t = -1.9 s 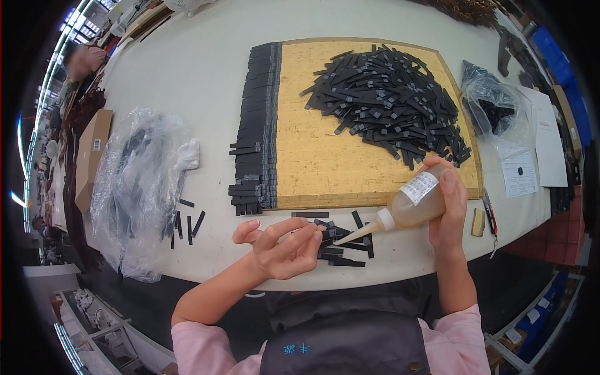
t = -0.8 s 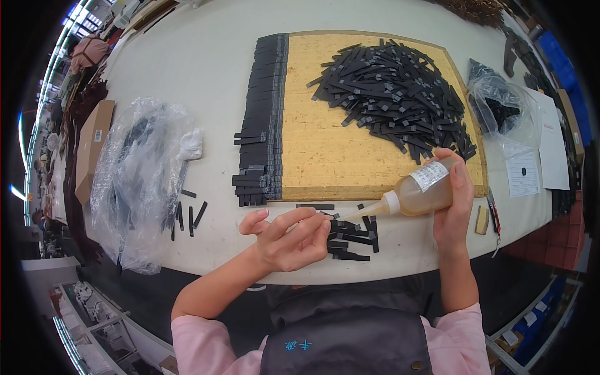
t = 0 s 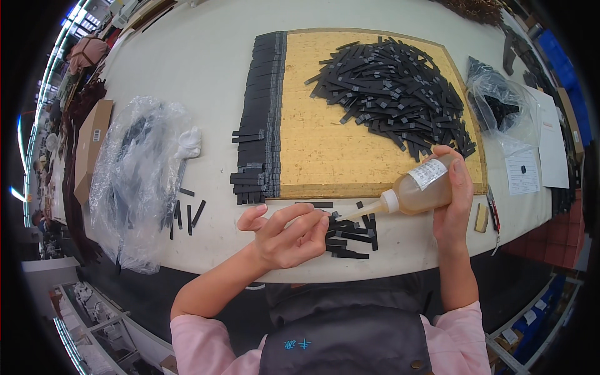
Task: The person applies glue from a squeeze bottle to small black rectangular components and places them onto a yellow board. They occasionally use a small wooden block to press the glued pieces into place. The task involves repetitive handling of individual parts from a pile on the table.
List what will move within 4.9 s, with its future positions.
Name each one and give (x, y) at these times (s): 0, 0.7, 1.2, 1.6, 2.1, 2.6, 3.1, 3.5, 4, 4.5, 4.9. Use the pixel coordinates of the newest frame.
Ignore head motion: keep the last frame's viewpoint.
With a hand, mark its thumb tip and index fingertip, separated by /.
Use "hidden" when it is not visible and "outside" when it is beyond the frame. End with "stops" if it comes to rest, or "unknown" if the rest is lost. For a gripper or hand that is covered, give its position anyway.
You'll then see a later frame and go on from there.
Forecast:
left hand: (316, 218)/(321, 232) (314, 217)/(313, 241) (314, 216)/(312, 242) (316, 216)/(313, 240) (316, 215)/(314, 239) (315, 215)/(315, 238) stops

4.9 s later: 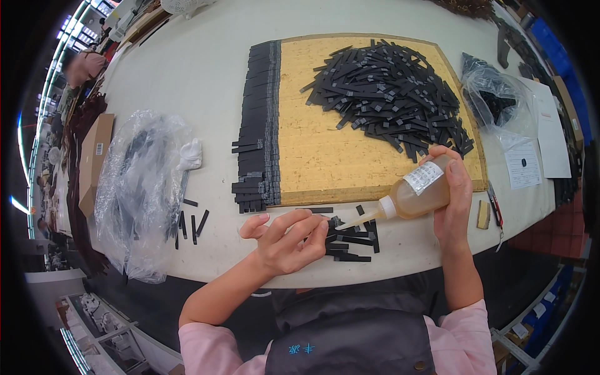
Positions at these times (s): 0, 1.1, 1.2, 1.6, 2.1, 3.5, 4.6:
glue squeeze bottle: (419, 190) (421, 193) (427, 192) (467, 166) (498, 132) (484, 140) (489, 168)
small black strip: (328, 217) (325, 220) (324, 220) (320, 222) (181, 136) (251, 138) (249, 137)
left hand: (313, 222)/(318, 239) (313, 226)/(316, 240) (313, 226)/(315, 241) (307, 227)/(305, 240) (190, 147)/(185, 146) (252, 136)/(249, 138) (279, 255)/(277, 256)
right hand: (453, 160)/(433, 150) (449, 160)/(429, 154) (457, 157)/(433, 151) (507, 147)/(486, 128) (526, 136)/(511, 123) (516, 136)/(503, 117) (529, 173)/(513, 140)

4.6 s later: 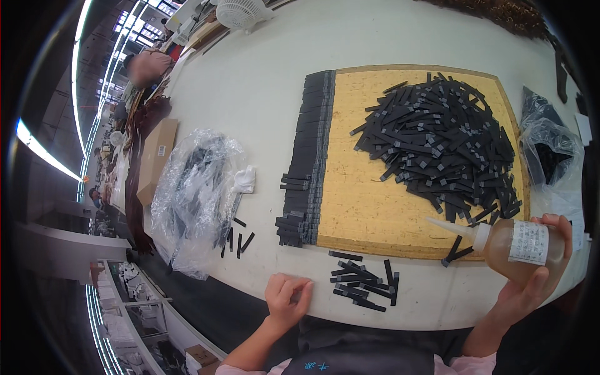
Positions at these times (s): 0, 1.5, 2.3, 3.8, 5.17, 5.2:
glue squeeze bottle: (520, 249) (499, 271) (469, 249) (466, 256) stops
small black strip: hidden (266, 252) (357, 277) (356, 266) stops
left hand: (310, 283)/(307, 284) (279, 262)/(278, 255) (354, 276)/(352, 274) (358, 262)/(353, 268) stops
right hand: (553, 273)/(557, 214) (552, 278)/(544, 203) (506, 229)/(493, 208) (505, 242)/(496, 218) stops

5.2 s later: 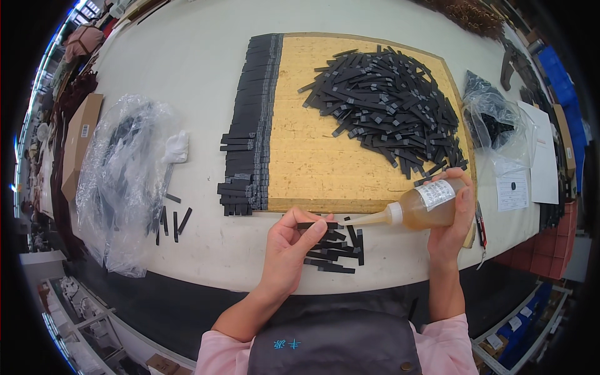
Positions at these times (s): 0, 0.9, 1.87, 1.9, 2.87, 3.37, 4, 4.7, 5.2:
left hand: (320, 223)/(318, 227) (320, 221)/(318, 226) (304, 232)/(294, 259) stops
right hand: (466, 188)/(449, 170) (461, 187)/(445, 170) (462, 184)/(441, 169) (462, 184)/(440, 169) (462, 179)/(440, 166) (457, 184)/(438, 168) stops

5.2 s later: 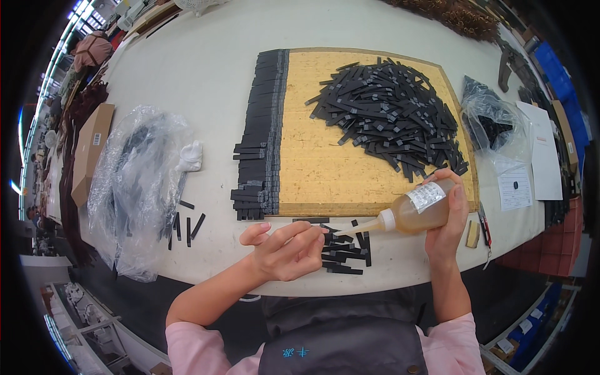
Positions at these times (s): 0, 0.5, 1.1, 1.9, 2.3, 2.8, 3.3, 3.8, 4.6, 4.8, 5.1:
glue squeeze bottle: (421, 207) (421, 208) (418, 207) (421, 207) (415, 213) (423, 209) (421, 206) (425, 213) (465, 157) (464, 163) (462, 163)
small black strip: (324, 229) (325, 227) (325, 227) (323, 228) (323, 229) (322, 230) (321, 232) (316, 229) (230, 129) (255, 132) (258, 137)
left hand: (310, 234)/(306, 258) (311, 233)/(307, 258) (312, 233)/(307, 257) (310, 233)/(307, 255) (310, 233)/(308, 253) (310, 234)/(309, 253) (311, 234)/(306, 256) (305, 233)/(302, 248) (227, 134)/(223, 132) (249, 134)/(247, 132) (251, 138)/(250, 139)
right hand: (457, 186)/(439, 172) (458, 186)/(438, 173) (455, 186)/(438, 171) (458, 184)/(439, 171) (450, 187)/(431, 177) (454, 183)/(432, 175) (453, 184)/(436, 174) (457, 180)/(436, 172) (497, 150)/(484, 135) (497, 154)/(484, 138) (496, 155)/(483, 138)

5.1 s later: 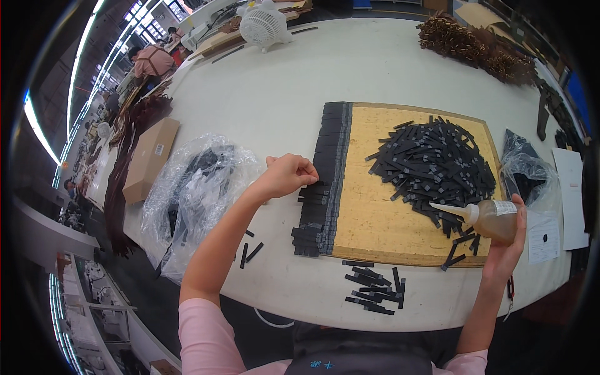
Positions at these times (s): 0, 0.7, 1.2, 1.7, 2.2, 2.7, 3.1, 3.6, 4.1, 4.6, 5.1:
glue squeeze bottle: (495, 219) (491, 221) (490, 222) (488, 222) (491, 222) (468, 236) (415, 268) (440, 257) (429, 256) (468, 246) (480, 241)
small black strip: (358, 263) (358, 263) (358, 263) (358, 263) (358, 263) (357, 270) (363, 270) (371, 270) (368, 252) (347, 269) (358, 300)
left hand: (314, 182)/(312, 183) (317, 185)/(314, 184) (313, 184)/(310, 183) (312, 187)/(308, 185) (327, 195)/(328, 190) (344, 278)/(355, 267) (349, 287)/(353, 280) (352, 282)/(352, 278) (369, 258)/(369, 250) (351, 273)/(352, 267) (356, 304)/(362, 291)
right hand: (525, 212)/(515, 195) (521, 211)/(511, 194) (520, 211)/(510, 194) (520, 210)/(509, 194) (521, 212)/(512, 194) (501, 218)/(485, 201) (439, 240)/(406, 246) (451, 237)/(412, 247) (431, 247)/(402, 245) (503, 230)/(488, 210) (513, 226)/(503, 200)

